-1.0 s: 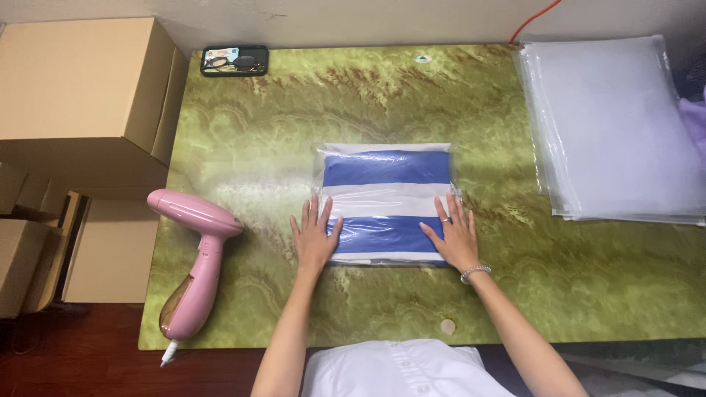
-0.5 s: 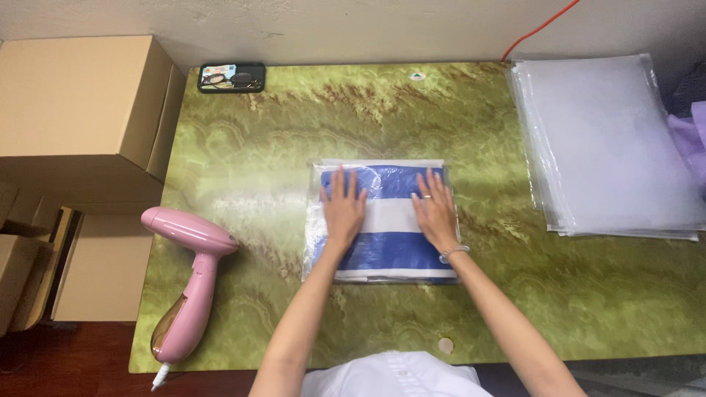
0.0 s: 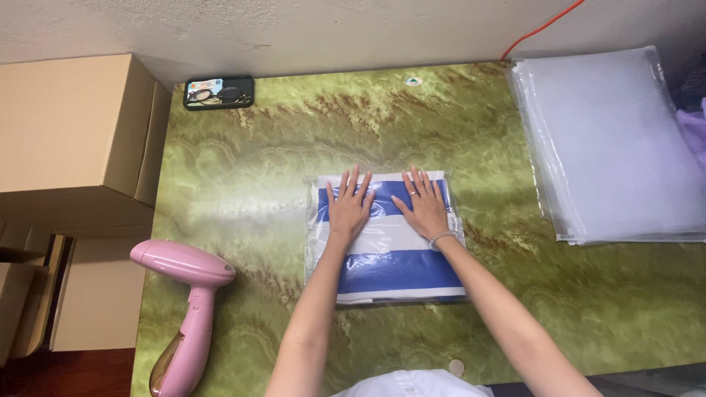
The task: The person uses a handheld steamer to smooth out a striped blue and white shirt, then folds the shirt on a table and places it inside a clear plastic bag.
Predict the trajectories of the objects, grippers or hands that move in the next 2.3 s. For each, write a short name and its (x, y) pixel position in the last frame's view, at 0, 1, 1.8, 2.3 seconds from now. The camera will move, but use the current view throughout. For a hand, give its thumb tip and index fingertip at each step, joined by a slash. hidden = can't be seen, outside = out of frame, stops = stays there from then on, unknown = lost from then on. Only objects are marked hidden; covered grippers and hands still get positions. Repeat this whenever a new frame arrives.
bagged blue and white striped shirt: (386, 237) (386, 237) (363, 222) (307, 189)
left hand: (375, 194)/(371, 174) (302, 240)/(303, 241) (290, 232)/(288, 234) (237, 210)/(235, 207)
right hand: (391, 199)/(402, 174) (470, 242)/(469, 238) (436, 231)/(438, 229) (384, 184)/(388, 180)

